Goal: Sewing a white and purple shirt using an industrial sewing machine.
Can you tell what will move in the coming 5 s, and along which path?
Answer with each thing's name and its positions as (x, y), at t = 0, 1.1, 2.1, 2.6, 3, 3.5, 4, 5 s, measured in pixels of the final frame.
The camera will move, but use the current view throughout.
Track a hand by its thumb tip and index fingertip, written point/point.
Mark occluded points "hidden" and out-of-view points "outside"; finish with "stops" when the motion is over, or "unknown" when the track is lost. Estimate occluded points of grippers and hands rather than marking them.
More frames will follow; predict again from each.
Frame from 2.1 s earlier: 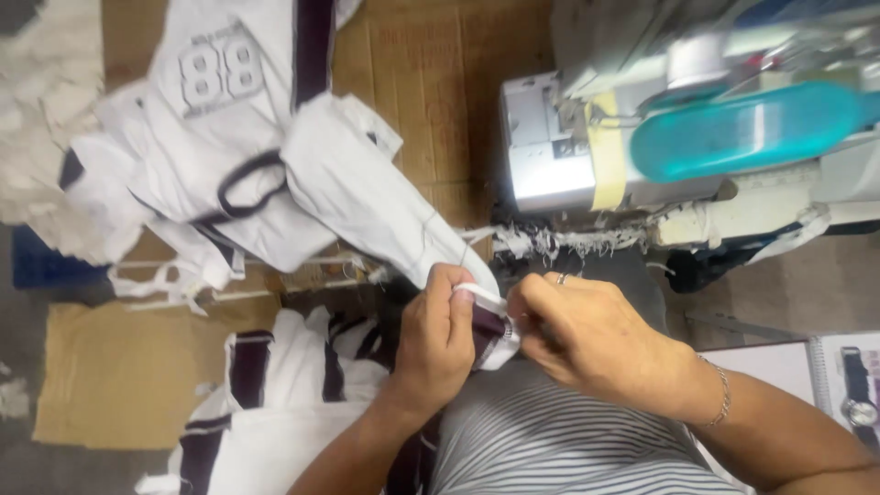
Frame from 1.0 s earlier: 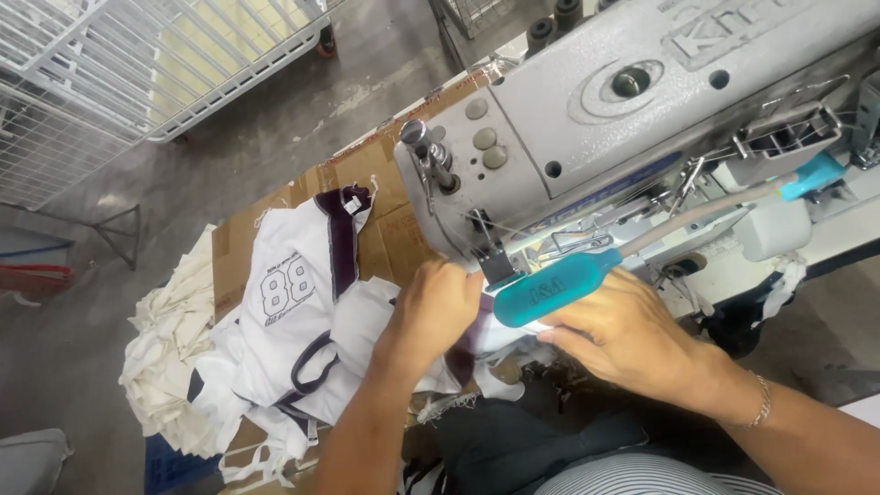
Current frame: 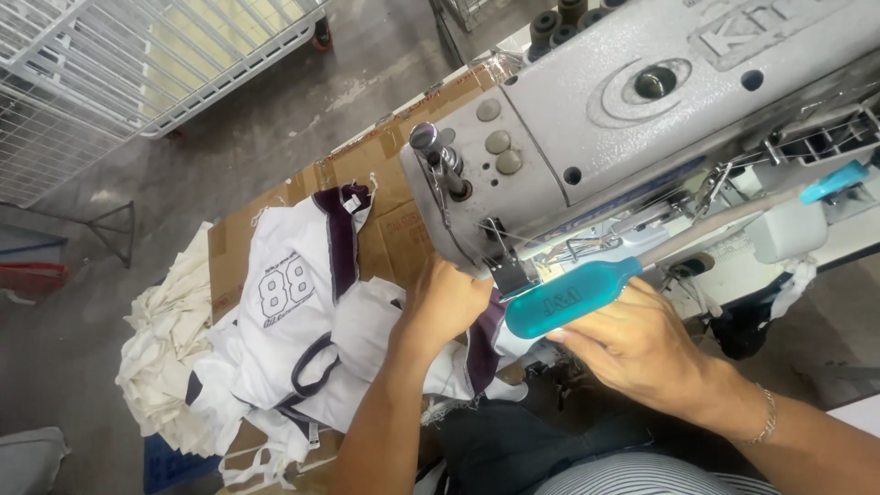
white and purple long-sleeved shirt: (330, 309) (324, 317) (327, 320) (317, 329) (306, 343) (317, 335) (311, 341) (300, 363)
left hand: (481, 270)/(468, 275) (487, 241)/(481, 241) (468, 249)/(472, 243) (404, 346)/(406, 322) (497, 311)/(516, 308) (464, 298)/(482, 305) (484, 328)/(479, 325) (524, 453)/(517, 434)
right hand: (548, 329)/(545, 324) (553, 327)/(542, 319) (544, 314)/(541, 313) (519, 353)/(522, 343) (524, 364)/(506, 351) (532, 307)/(542, 325) (532, 313)/(534, 332) (532, 351)/(515, 345)

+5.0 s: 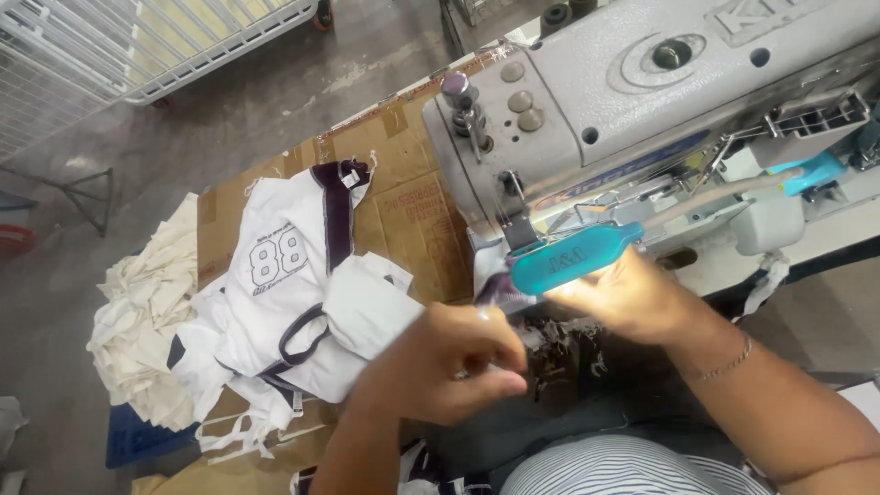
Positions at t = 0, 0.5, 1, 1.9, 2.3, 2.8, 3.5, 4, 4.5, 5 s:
white and purple long-sleeved shirt: (323, 282) (299, 302) (292, 306) (288, 300) (329, 269) (336, 264) (334, 269) (339, 271) (342, 260) (337, 266)
left hand: (527, 370)/(522, 353) (506, 294)/(497, 271) (518, 306)/(503, 283) (495, 307)/(474, 272) (514, 346)/(526, 322) (505, 283)/(497, 284) (532, 331)/(517, 319) (507, 298)/(503, 301) (528, 332)/(524, 330) (501, 284)/(496, 283)
right hand: (536, 291)/(520, 287) (550, 272)/(547, 284) (536, 280)/(543, 295) (516, 330)/(512, 327) (527, 339)/(522, 333) (530, 336)/(545, 337) (532, 346)/(531, 340) (536, 341)/(532, 333) (532, 344)/(540, 341) (530, 343)/(542, 340)

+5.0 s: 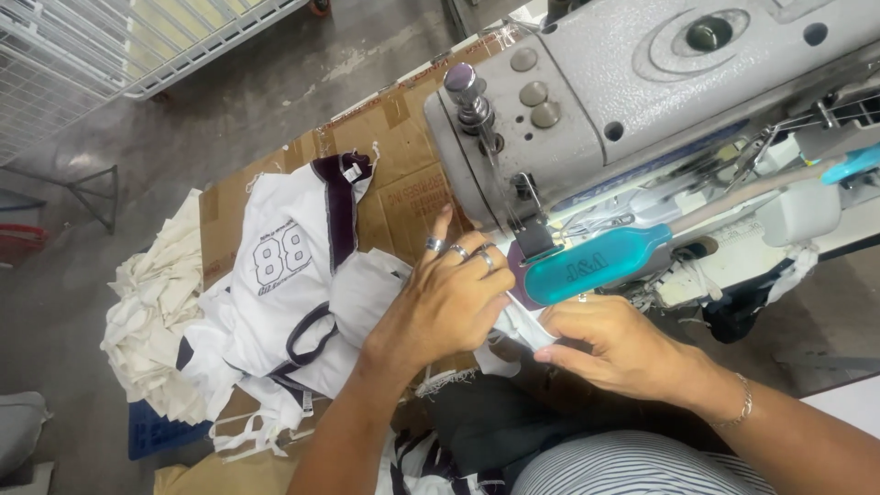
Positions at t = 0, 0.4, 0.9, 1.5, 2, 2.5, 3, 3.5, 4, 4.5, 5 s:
white and purple long-sleeved shirt: (326, 278) (326, 283) (325, 281) (317, 280) (313, 289) (296, 281) (295, 282) (294, 287) (295, 284) (288, 291) (279, 302)
left hand: (505, 293)/(500, 291) (541, 342)/(529, 334) (532, 329)/(522, 310) (517, 319)/(523, 287) (501, 304)/(503, 274) (503, 311)/(502, 271) (503, 309)/(498, 267) (501, 306)/(496, 263) (502, 303)/(496, 262) (488, 280)/(489, 252) (463, 288)/(475, 290)
right hand: (538, 355)/(550, 349) (539, 357)/(550, 348) (544, 336)/(541, 329) (559, 316)/(552, 315) (545, 287)/(556, 302) (533, 288)/(534, 285) (528, 284)/(523, 279) (525, 279)/(519, 272) (524, 278)/(523, 273) (525, 272)/(524, 269) (557, 325)/(546, 313)

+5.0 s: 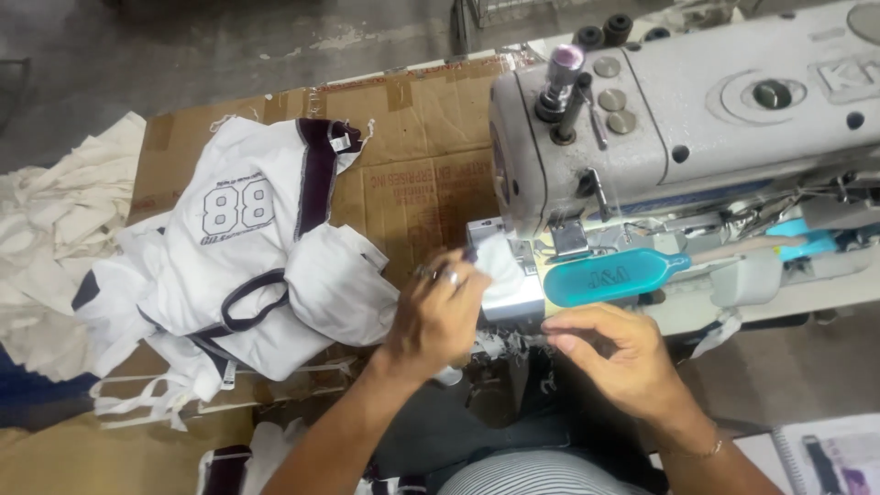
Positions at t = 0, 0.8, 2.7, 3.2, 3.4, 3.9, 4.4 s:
white and purple long-sleeved shirt: (282, 247) (318, 250) (327, 404) (359, 310) (367, 305) (357, 308) (359, 308)
left hand: (480, 281)/(488, 286) (490, 363)/(503, 362) outside (194, 210)/(176, 196) (369, 325)/(368, 315) (476, 374)/(449, 354) (444, 362)/(439, 362)
right hand: (557, 338)/(549, 324) (529, 350)/(511, 327) (450, 383)/(430, 376) (456, 332)/(462, 328) (489, 323)/(462, 322) (518, 324)/(450, 305) (460, 367)/(455, 319)

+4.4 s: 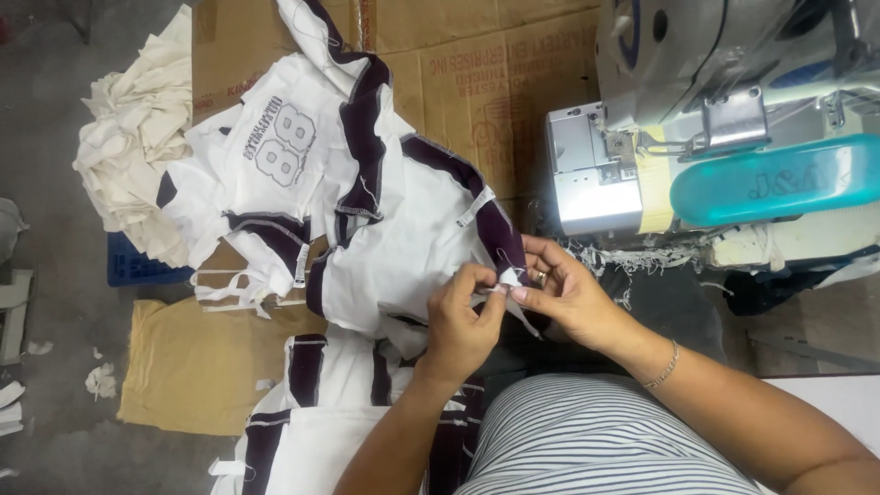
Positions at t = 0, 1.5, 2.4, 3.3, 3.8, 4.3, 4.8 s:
left hand: (501, 287)/(495, 288) (367, 294)/(383, 260) (437, 292)/(456, 261) (445, 283)/(427, 289) (442, 274)/(418, 288) (436, 290)/(439, 274) (444, 295)/(431, 280)
right hand: (517, 292)/(514, 239) (559, 266)/(549, 256) (489, 289)/(479, 272) (481, 263)/(486, 261) (477, 268)/(488, 264) (486, 264)/(483, 263) (480, 282)/(484, 266)

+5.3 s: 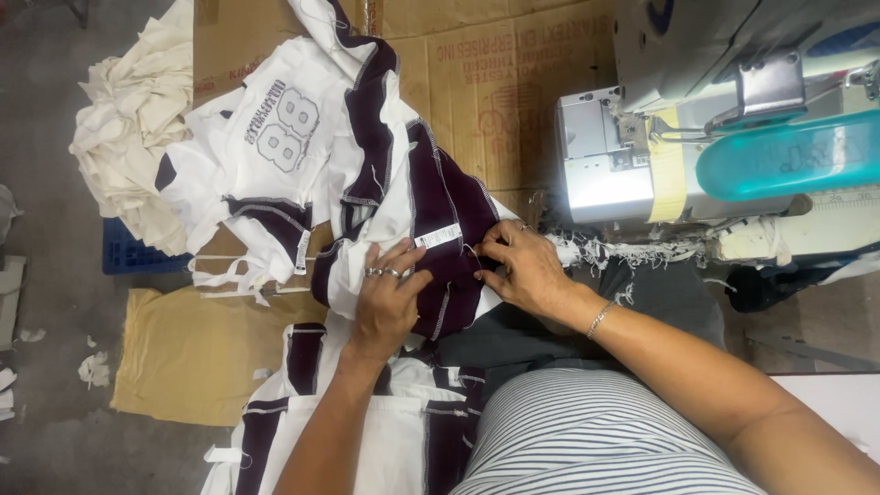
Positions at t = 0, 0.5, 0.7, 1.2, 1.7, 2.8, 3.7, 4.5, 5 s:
white and purple long-sleeved shirt: (413, 220) (413, 220) (411, 222) (411, 220) (452, 261) (556, 213) (519, 225) (546, 230) (541, 238)
left hand: (424, 277)/(428, 276) (435, 279)/(422, 281) (432, 270)/(420, 276) (432, 276)/(436, 265) (473, 224)/(483, 227) (616, 89)/(606, 81) (566, 131)/(551, 145) (528, 343)/(522, 344) (511, 290)/(560, 277)
right hand: (479, 272)/(490, 262) (478, 270)/(490, 262) (477, 271)/(488, 262) (477, 261)/(482, 258) (568, 290)/(572, 319) (690, 241)/(675, 231) (640, 284)/(646, 248) (578, 358)/(576, 279) (606, 409)/(656, 382)

